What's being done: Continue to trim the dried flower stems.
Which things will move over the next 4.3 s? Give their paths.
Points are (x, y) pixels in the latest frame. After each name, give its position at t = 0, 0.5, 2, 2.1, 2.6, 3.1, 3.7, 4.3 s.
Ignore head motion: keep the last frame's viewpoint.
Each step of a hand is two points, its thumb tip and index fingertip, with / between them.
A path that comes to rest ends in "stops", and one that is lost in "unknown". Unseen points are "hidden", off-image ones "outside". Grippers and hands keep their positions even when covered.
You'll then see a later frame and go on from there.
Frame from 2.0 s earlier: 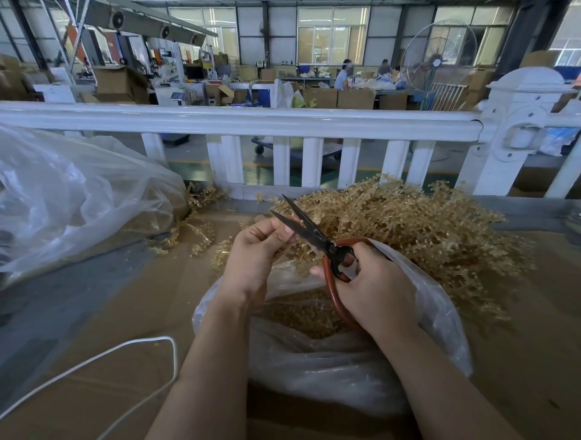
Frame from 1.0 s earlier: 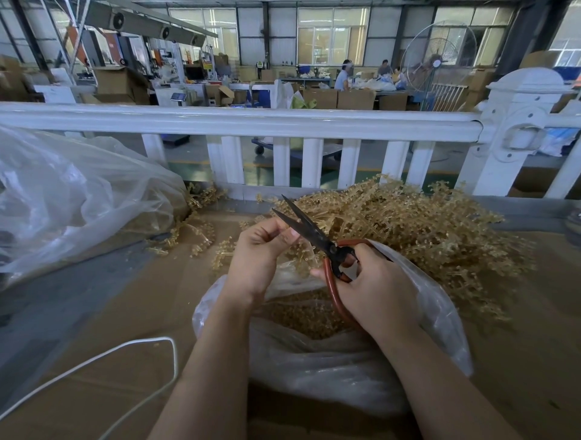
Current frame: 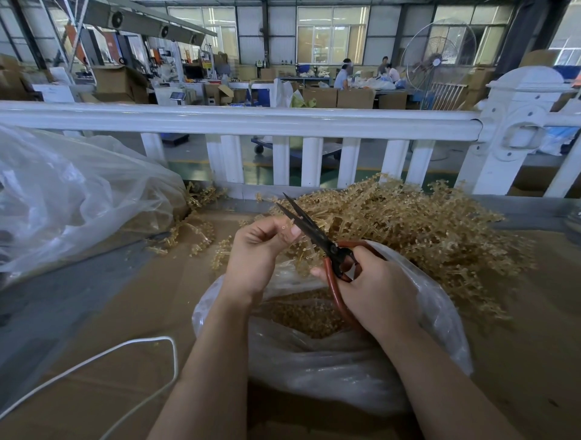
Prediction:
golden dried flower sprig: (297, 243) (296, 240) (296, 242) (296, 243) (297, 245) (301, 242) (302, 242) (312, 250)
left hand: (301, 229)/(306, 228) (294, 225)/(295, 219) (291, 227)/(298, 226) (288, 228)/(298, 227) (292, 225)/(304, 228) (300, 226)/(309, 227) (294, 222)/(297, 223) (313, 240)/(306, 232)
right hand: (313, 267)/(342, 271) (316, 266)/(349, 275) (315, 268)/(345, 268) (315, 269)/(345, 268) (319, 266)/(345, 271) (328, 260)/(348, 277) (319, 263)/(344, 280) (327, 264)/(332, 270)

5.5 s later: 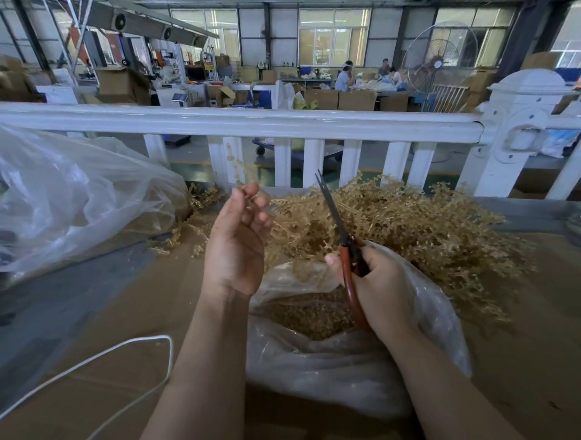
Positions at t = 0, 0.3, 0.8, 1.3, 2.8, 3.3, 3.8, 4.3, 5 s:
red-handled scissors: (348, 245) (350, 243) (348, 244) (346, 243) (330, 249) stops
golden dried flower sprig: (265, 209) (265, 197) (267, 225) (288, 220) (285, 227) stops
left hand: (240, 189)/(259, 188) (238, 174)/(257, 170) (250, 198)/(264, 202) (288, 213)/(292, 211) (298, 227)/(297, 219) stops
right hand: (326, 255)/(341, 274) (329, 253)/(343, 274) (328, 253)/(338, 269) (323, 256)/(341, 268) (310, 269)/(334, 265) (312, 268)/(337, 265) (315, 266)/(338, 266) (316, 265)/(347, 272) (315, 266)/(346, 274)

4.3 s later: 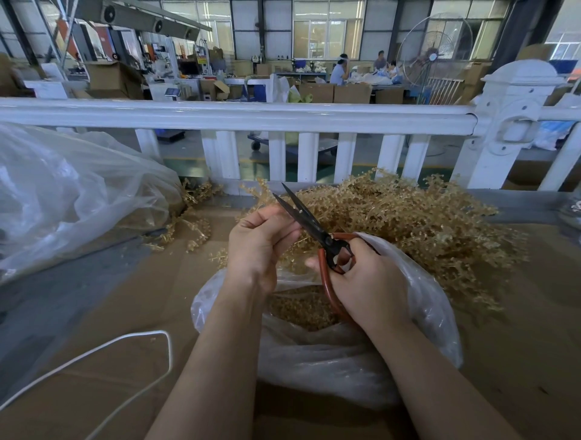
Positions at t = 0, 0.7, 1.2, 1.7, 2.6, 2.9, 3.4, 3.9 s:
red-handled scissors: (327, 240) (326, 241) (326, 241) (326, 241) (328, 240) (327, 240) (328, 243) (345, 234)
golden dried flower sprig: (281, 219) (280, 218) (280, 219) (284, 221) (289, 223) (288, 223) (285, 223) (312, 243)
left hand: (293, 214)/(291, 210) (293, 217)/(289, 211) (290, 214)/(292, 213) (292, 218)/(297, 215) (298, 224)/(304, 222) (300, 223)/(306, 221) (292, 218)/(296, 215) (320, 242)/(324, 242)
right hand: (310, 258)/(341, 264) (309, 258)/(340, 266) (309, 262)/(331, 258) (309, 261)/(336, 263) (309, 261)/(334, 256) (308, 260)/(334, 261) (311, 261)/(333, 263) (326, 241)/(333, 262)

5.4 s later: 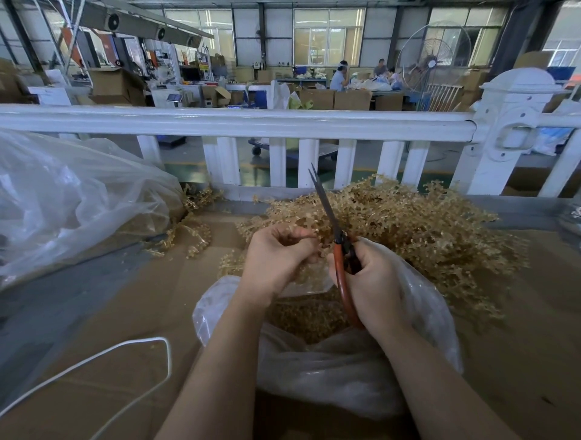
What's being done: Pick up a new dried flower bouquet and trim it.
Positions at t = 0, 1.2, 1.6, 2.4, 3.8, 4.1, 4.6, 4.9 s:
red-handled scissors: (340, 240) (327, 251) stops
golden dried flower sprig: (314, 251) (291, 252) (291, 252) (292, 252) (290, 250) (289, 252) (291, 254) (294, 254)
left hand: (314, 243)/(318, 245) (295, 235)/(300, 245) (297, 236)/(301, 247) (302, 237)/(300, 237) (289, 221)/(296, 224) (288, 229)/(294, 227) (298, 230)/(304, 229) (303, 236)/(308, 233)
right hand: (328, 251)/(335, 266) (316, 263)/(333, 267) (318, 263)/(339, 271) (321, 262)/(344, 271) (316, 265)/(333, 270) (314, 265)/(336, 269) (311, 265)/(333, 263) (318, 265)/(340, 268)

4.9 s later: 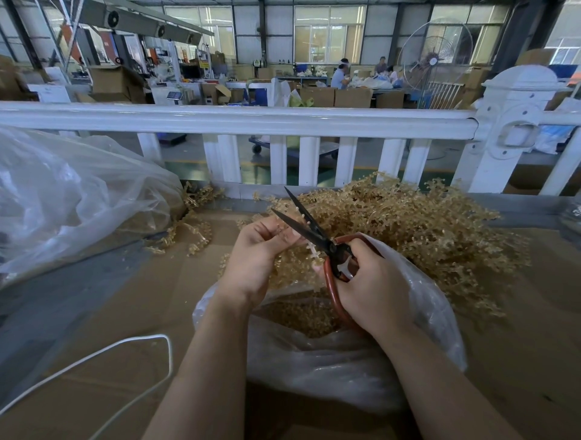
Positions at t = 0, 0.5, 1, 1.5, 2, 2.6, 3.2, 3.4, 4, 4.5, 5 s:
red-handled scissors: (330, 248) (330, 247) (331, 247) (332, 246) (333, 246) (333, 245) (331, 245) (340, 241) (359, 229) (377, 226) (386, 223)
golden dried flower sprig: (294, 251) (296, 253) (296, 253) (297, 253) (298, 251) (299, 252) (298, 252) (298, 251) (306, 251) (312, 250) (313, 242)
left hand: (303, 234)/(309, 230) (303, 235)/(312, 232) (306, 236)/(316, 228) (306, 237)/(310, 231) (296, 223)/(302, 223) (301, 224)/(309, 227) (297, 223)/(304, 225) (297, 225)/(302, 225) (313, 224)/(298, 200) (317, 263)/(309, 252) (313, 228)/(298, 235)
right hand: (318, 262)/(341, 266) (324, 258)/(340, 270) (328, 257)/(346, 270) (327, 255)/(344, 273) (324, 256)/(341, 268) (325, 254)/(340, 270) (325, 252)/(337, 271) (323, 252)/(336, 270) (336, 244)/(339, 262) (346, 240)/(348, 250) (353, 235)/(352, 247)

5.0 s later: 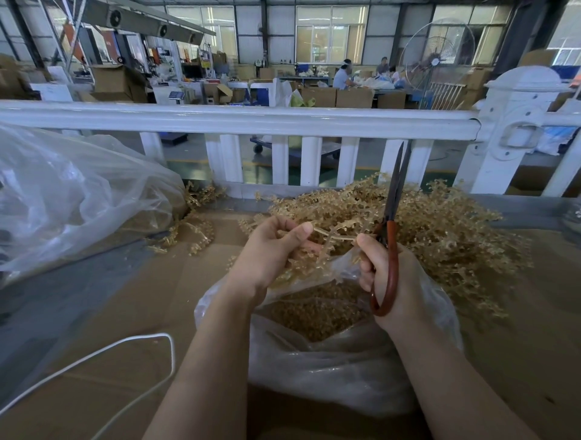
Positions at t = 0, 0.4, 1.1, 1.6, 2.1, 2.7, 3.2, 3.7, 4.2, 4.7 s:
red-handled scissors: (389, 223) (389, 223) (368, 227) (352, 234) (362, 232) (337, 240) (333, 244) stops
golden dried flower sprig: (316, 241) (312, 237) (315, 230) (318, 235) (322, 236) (292, 221) stops
left hand: (315, 227)/(300, 234) (314, 234)/(295, 205) (314, 219)/(317, 217) (329, 223)/(326, 229) (322, 227)/(321, 230) (297, 217)/(294, 209) (296, 219)/(296, 209) (293, 222)/(291, 216) stops
right hand: (356, 234)/(355, 247) (354, 232)/(351, 249) (340, 246)/(337, 242) (325, 252)/(327, 251) (335, 244)/(337, 259) (312, 261)/(337, 256) (312, 264)/(344, 262) (314, 265)/(341, 270) (312, 264)/(342, 273) (309, 263)/(341, 273)

